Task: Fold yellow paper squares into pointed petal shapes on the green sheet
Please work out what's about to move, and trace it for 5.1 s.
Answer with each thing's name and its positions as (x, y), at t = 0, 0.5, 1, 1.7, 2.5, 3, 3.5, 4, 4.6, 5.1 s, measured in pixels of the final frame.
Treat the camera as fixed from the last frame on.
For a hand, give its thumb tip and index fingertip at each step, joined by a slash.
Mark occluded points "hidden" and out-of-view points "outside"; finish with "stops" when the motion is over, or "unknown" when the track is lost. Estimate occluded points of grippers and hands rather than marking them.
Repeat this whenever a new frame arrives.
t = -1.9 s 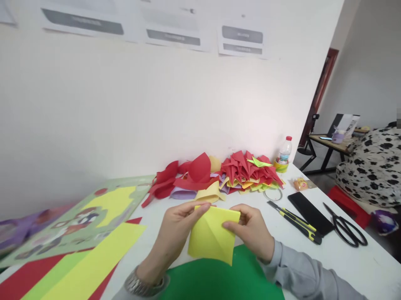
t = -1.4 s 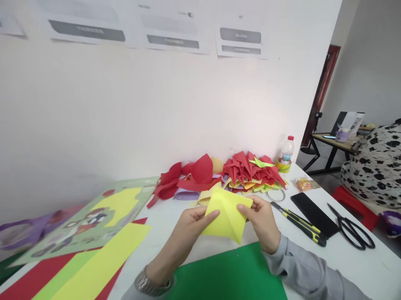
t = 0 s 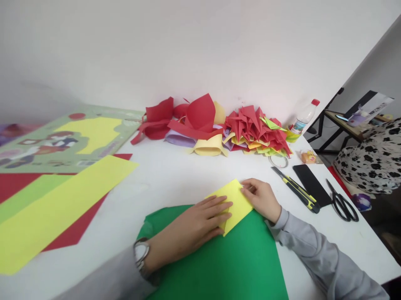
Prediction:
left hand: (222, 228)/(233, 220) (229, 233)/(237, 218) (224, 232)/(235, 232) (224, 236)/(235, 234) (226, 236)/(239, 232) (227, 239)/(236, 236) (227, 244)/(236, 241) (228, 245)/(239, 241) (224, 231)/(226, 240) (233, 211)/(234, 189)
right hand: (241, 190)/(238, 186) (239, 195)/(236, 188) (239, 196)/(242, 190) (240, 196)/(246, 194) (240, 194)/(245, 194) (240, 194)/(246, 194) (234, 199)/(233, 187) (227, 208)/(229, 185) (222, 224)/(229, 185) (221, 224)/(229, 185)

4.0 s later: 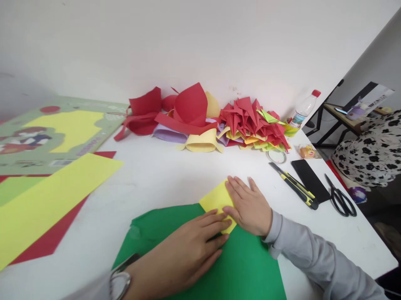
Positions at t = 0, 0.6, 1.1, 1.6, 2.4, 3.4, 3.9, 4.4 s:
folded yellow paper square: (221, 203) (222, 207) (227, 208) (226, 207) (225, 208) (224, 208) (226, 209) (228, 210)
left hand: (223, 247)/(235, 242) (218, 234)/(221, 242) (229, 210)/(230, 187) (231, 209)/(231, 185) (218, 212)/(216, 200) (211, 197)/(222, 192) (223, 195)/(232, 190) (221, 197)/(229, 192)
right hand: (222, 208)/(225, 183) (217, 224)/(225, 183) (216, 224)/(224, 183) (215, 226)/(224, 183) unknown

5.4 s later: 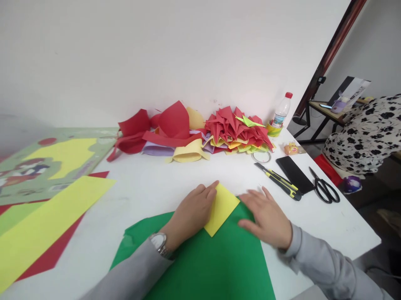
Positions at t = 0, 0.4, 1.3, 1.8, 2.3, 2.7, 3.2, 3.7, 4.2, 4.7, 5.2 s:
folded yellow paper square: (219, 209) (219, 213) (218, 211) (217, 211) (217, 211) (214, 209) (193, 204) (198, 193) (194, 209) (174, 188) (186, 196)
left hand: (205, 199)/(218, 192) (219, 206)/(221, 194) (212, 196)/(221, 186) (211, 199)/(220, 191) (215, 195)/(211, 190) (216, 186)/(211, 189) (189, 174)/(188, 187) (188, 186)/(192, 199) (183, 189)/(182, 207) (139, 175)/(153, 183) (173, 184)/(183, 197)
right hand: (239, 222)/(238, 198) (224, 197)/(218, 190) (222, 198)/(217, 190) (224, 197)/(217, 193) (222, 192)/(220, 185) (217, 184)/(216, 188) (201, 180)/(200, 188) (206, 185)/(201, 192) (203, 188)/(200, 195) (215, 174)/(211, 181) (204, 187)/(198, 179)

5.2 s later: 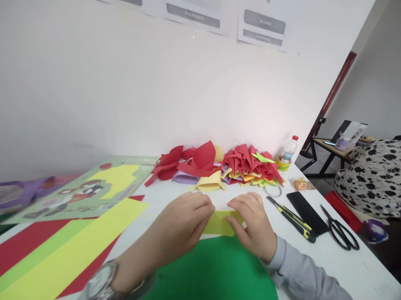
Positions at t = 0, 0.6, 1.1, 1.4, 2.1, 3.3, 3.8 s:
folded yellow paper square: (219, 223) (225, 231) (227, 244) (225, 244) (226, 248) (232, 233) (227, 242)
left hand: (211, 211)/(215, 223) (222, 212)/(224, 220) (226, 214)/(225, 228) (226, 213)/(225, 227) (227, 216)/(222, 232) (226, 214)/(219, 229) (231, 217)/(227, 233)
right hand: (231, 215)/(227, 208) (233, 214)/(229, 220) (231, 215)/(228, 221) (231, 215)/(230, 221) (234, 218)/(231, 226) (245, 206)/(242, 211) (233, 215)/(232, 219)

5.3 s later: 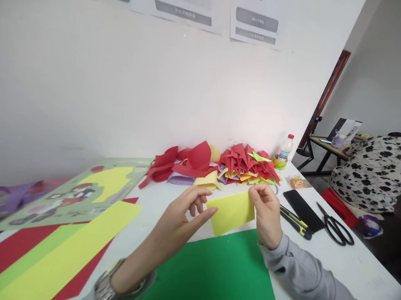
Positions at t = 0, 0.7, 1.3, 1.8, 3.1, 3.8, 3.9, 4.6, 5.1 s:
folded yellow paper square: (231, 212) (225, 207) (225, 221) (219, 220) (211, 244) (210, 255) (206, 244) (212, 227) (220, 252)
left hand: (212, 204)/(210, 203) (207, 205)/(214, 209) (218, 217)/(228, 221) (210, 206)/(210, 216) (218, 209)/(210, 218) (218, 211)/(209, 230) (212, 205)/(205, 222) (211, 197)/(212, 196) (207, 236)/(210, 232)
right hand: (252, 189)/(250, 192) (235, 200)/(235, 201) (226, 214)/(224, 218) (232, 205)/(232, 207) (222, 214)/(224, 218) (221, 221)/(223, 230) (223, 218)/(226, 226) (233, 205)/(234, 205) (238, 248)/(236, 244)

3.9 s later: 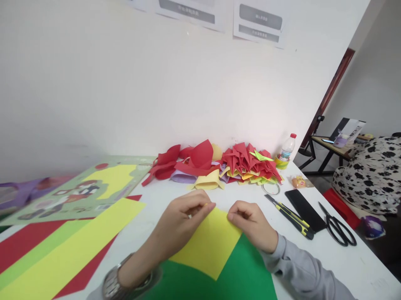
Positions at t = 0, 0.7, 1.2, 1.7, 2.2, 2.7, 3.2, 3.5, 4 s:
folded yellow paper square: (209, 242) (215, 225) (223, 249) (223, 251) stops
left hand: (215, 203)/(208, 220) (213, 196)/(215, 194) (209, 234)/(213, 230) (217, 283)/(226, 259) (216, 270)/(226, 250) (215, 269)/(225, 249) (217, 278)/(224, 261) (213, 267)/(229, 259) (212, 266)/(226, 263)
right hand: (226, 216)/(229, 224) (235, 203)/(236, 203) (240, 246)/(237, 242) (245, 259)/(236, 250) (246, 252)/(237, 241) (246, 248)/(237, 239) (245, 257)/(236, 243) (247, 256)/(239, 252) (244, 250)/(236, 247)

